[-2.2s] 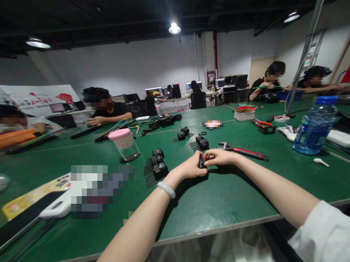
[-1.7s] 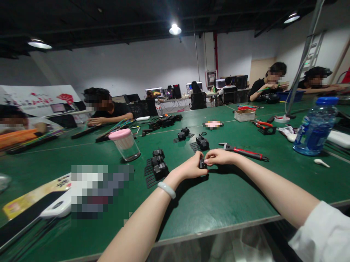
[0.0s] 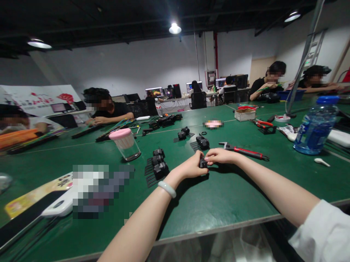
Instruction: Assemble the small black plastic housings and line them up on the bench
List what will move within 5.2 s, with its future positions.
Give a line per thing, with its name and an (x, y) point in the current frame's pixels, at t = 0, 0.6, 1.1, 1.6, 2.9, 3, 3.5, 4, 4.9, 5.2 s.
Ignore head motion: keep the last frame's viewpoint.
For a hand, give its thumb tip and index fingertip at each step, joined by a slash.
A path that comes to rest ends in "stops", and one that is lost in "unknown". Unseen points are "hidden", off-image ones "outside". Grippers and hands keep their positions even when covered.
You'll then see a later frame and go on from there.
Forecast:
right hand: (206, 161)/(206, 163) (207, 163)/(206, 160) (208, 169)/(204, 158) (208, 168)/(204, 159) (206, 163)/(205, 162) (206, 163)/(206, 163) (205, 161)/(207, 165) (205, 160)/(208, 166) (205, 160)/(206, 160) (209, 170)/(205, 159)

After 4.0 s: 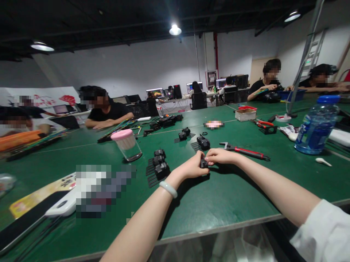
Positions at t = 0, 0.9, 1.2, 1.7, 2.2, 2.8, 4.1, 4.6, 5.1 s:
right hand: (206, 160)/(209, 166) (206, 160)/(206, 160) (210, 170)/(206, 159) (210, 170)/(206, 160) (209, 167)/(206, 161) (207, 164)/(207, 164) (209, 167)/(207, 160) stops

